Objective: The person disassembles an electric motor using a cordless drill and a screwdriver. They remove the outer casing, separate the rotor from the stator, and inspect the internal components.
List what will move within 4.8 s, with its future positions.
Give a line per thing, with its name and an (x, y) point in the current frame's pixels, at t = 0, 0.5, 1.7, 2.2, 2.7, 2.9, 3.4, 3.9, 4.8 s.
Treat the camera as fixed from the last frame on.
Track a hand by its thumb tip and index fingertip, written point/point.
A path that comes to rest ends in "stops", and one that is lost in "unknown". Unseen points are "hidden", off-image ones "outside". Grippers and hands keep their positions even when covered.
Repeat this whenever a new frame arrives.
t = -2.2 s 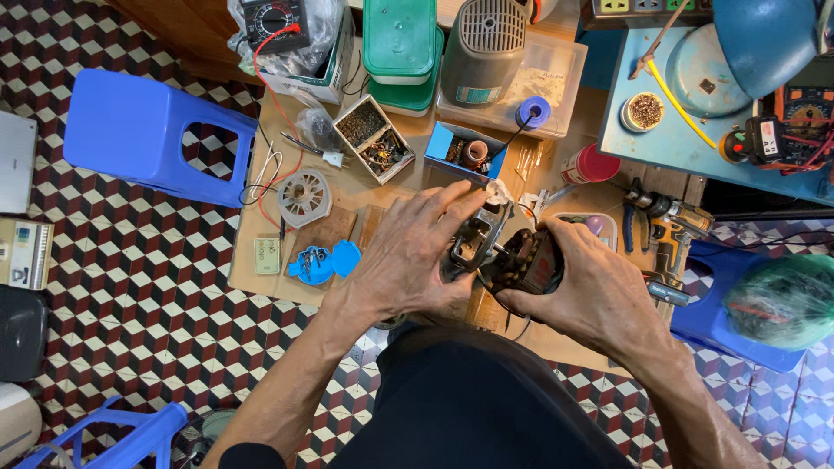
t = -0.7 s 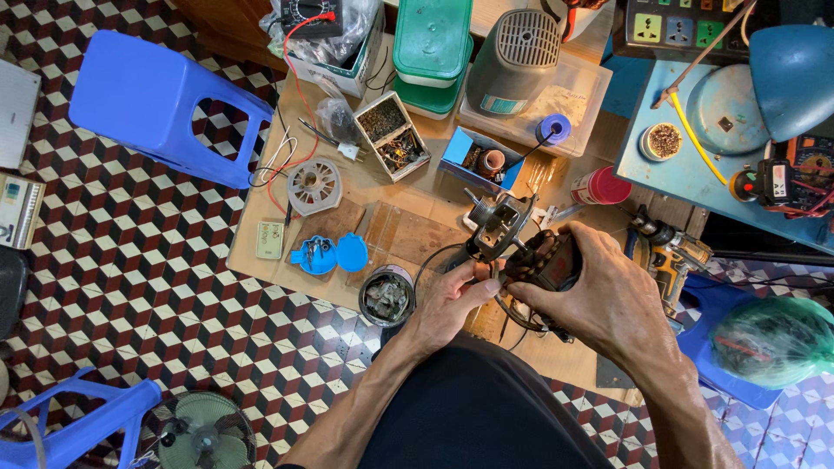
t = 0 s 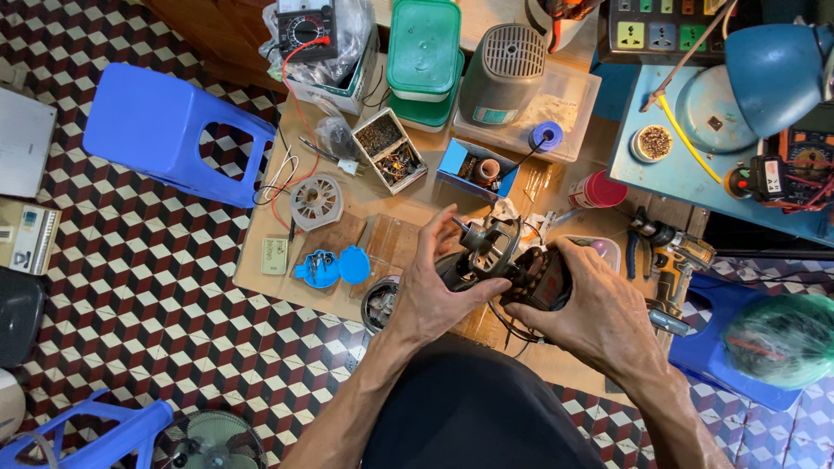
motor stator with copper windings: (537, 279) (556, 294) (546, 301) (539, 299) (542, 299) (537, 302) (537, 307) (534, 307) (537, 319)
fan stand with rotor and metal motor housing: (491, 245) (504, 260) (494, 273) (487, 268) (494, 268) (492, 274) (502, 290) (497, 284) (462, 258)
left hand: (503, 291)/(450, 206) (518, 303)/(471, 231) (461, 264)/(471, 253) (456, 256)/(457, 246) (469, 274)/(470, 250) (478, 268)/(484, 240) (493, 276)/(503, 252) (467, 247)/(492, 260) (398, 217)/(423, 225)
right hand: (511, 312)/(557, 244) (531, 332)/(566, 254) (515, 334)/(562, 261) (509, 331)/(557, 260) (515, 332)/(561, 263) (511, 337)/(553, 263) (509, 340)/(550, 268) (508, 335)/(557, 267) (511, 347)/(562, 297)

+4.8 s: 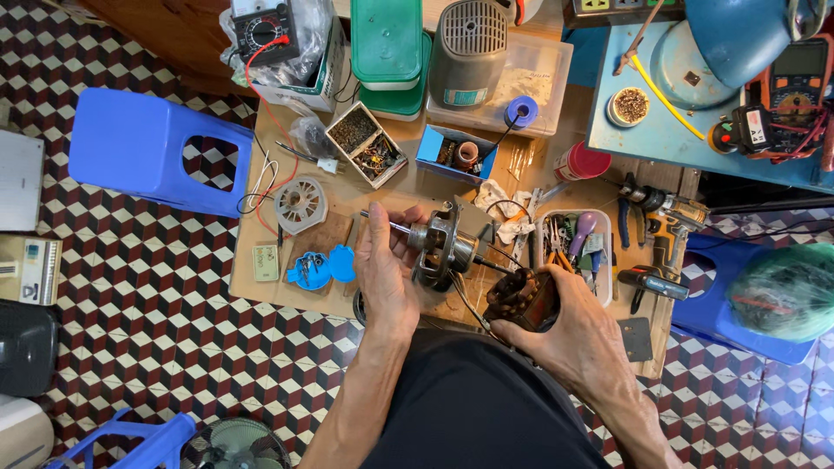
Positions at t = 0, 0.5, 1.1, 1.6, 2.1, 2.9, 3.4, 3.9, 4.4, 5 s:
motor stator with copper windings: (524, 298) (528, 287) (581, 253) (574, 238) (574, 233) (559, 223) (552, 213) stops
fan stand with rotor and metal motor housing: (442, 245) (443, 218) (521, 168) (518, 155) (514, 149) (509, 136) (513, 131) (512, 130) (525, 118) (525, 118)
left hand: (372, 211)/(399, 216) (370, 198)/(393, 192) (472, 131)/(484, 143) (466, 118)/(472, 134) (467, 112)/(471, 130) (464, 113)/(466, 125) (469, 109)/(469, 119) (469, 108)/(470, 120) (461, 180)/(459, 184) (438, 237)/(441, 237)
right hand: (499, 329)/(548, 274) (504, 308)/(552, 268) (559, 260)/(595, 247) (550, 249)/(596, 227) (544, 247)/(599, 225) (530, 235)/(588, 211) (518, 229)/(579, 196) (517, 228)/(575, 196) (527, 225)/(569, 199) (546, 221)/(572, 200)

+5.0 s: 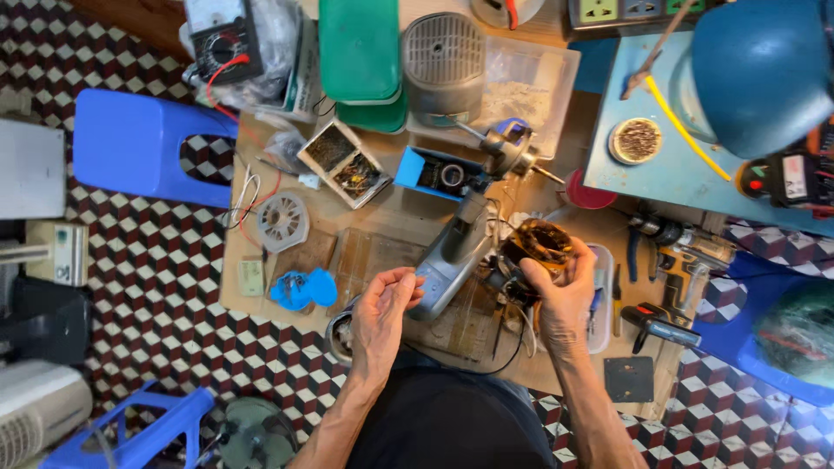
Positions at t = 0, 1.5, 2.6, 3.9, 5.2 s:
left hand: (405, 280)/(413, 274) (308, 285)/(301, 287) (301, 271)/(297, 269) (496, 275)/(502, 290) (492, 238)/(503, 268)
right hand: (530, 263)/(565, 236) (548, 251)/(568, 244) (539, 245)/(563, 240) (508, 260)/(564, 248) (502, 273)/(575, 241)

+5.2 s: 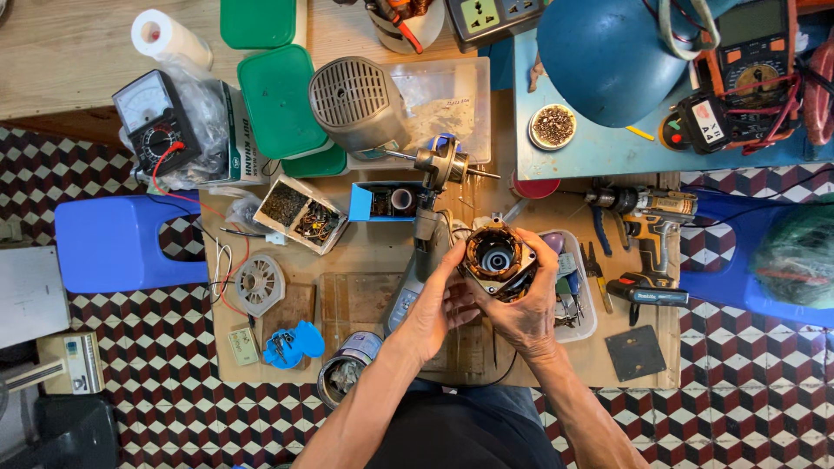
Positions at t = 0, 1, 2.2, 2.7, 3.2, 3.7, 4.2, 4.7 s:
motor stator with copper windings: (498, 259) (497, 257) (463, 240) stops
orange-handled pliers: hidden hidden (515, 296) (530, 294) (546, 291) (608, 308) (580, 340) (601, 307)
left hand: (452, 251)/(476, 275) (468, 224)/(496, 227) (432, 218)/(470, 212) (428, 217)/(475, 219) (436, 217)/(477, 218) (433, 216)/(473, 218) (434, 217)/(477, 219) (440, 215)/(480, 220)
right hand: (470, 281)/(527, 235) (475, 286)/(522, 226) (535, 275)/(554, 257) (502, 269)/(517, 261) (535, 292)/(542, 288) (601, 299)/(616, 305) (569, 345)/(583, 352) (590, 304)/(609, 297)

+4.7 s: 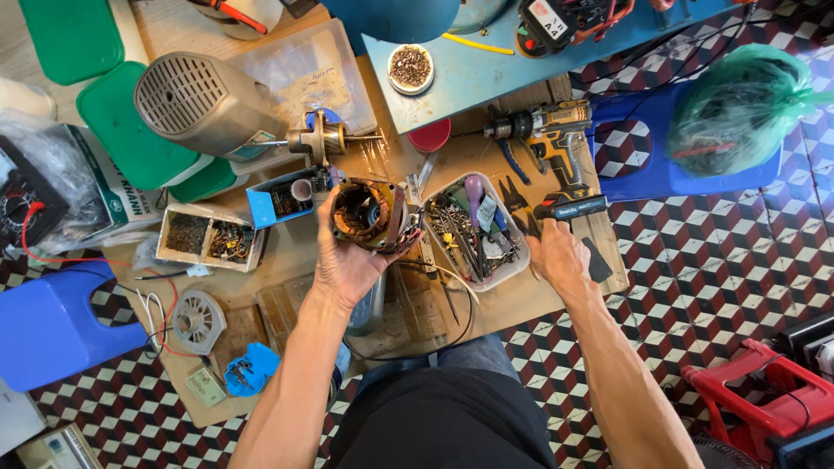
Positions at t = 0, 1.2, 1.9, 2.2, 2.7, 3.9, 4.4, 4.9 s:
long slim metal hand tool: hidden (486, 246) (504, 252) (530, 228) (539, 235) stops
small yellow plastic piece: (448, 238) hidden (513, 226) (474, 201) (417, 165) (403, 147) stops
right hand: (529, 235)/(545, 223) (455, 247)/(473, 237) (513, 229)/(508, 237) (537, 217)/(542, 213) (454, 216)/(439, 186) (460, 247)/(455, 226) (452, 240)/(448, 220) (463, 264)/(461, 248)

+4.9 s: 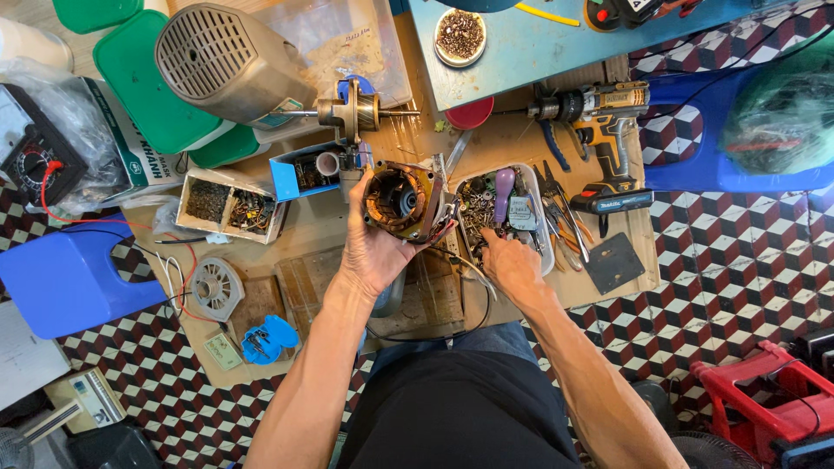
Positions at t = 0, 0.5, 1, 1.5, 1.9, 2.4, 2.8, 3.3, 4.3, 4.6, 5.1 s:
right hand: (487, 249)/(486, 232) (484, 248)/(484, 231) (482, 244)/(482, 233) (484, 240)/(486, 228) (483, 232)/(485, 224) (490, 238)/(488, 231) (472, 219)/(472, 215) (482, 239)/(482, 235) (488, 221)/(489, 227) (481, 219)/(490, 210) (480, 221)/(488, 212)

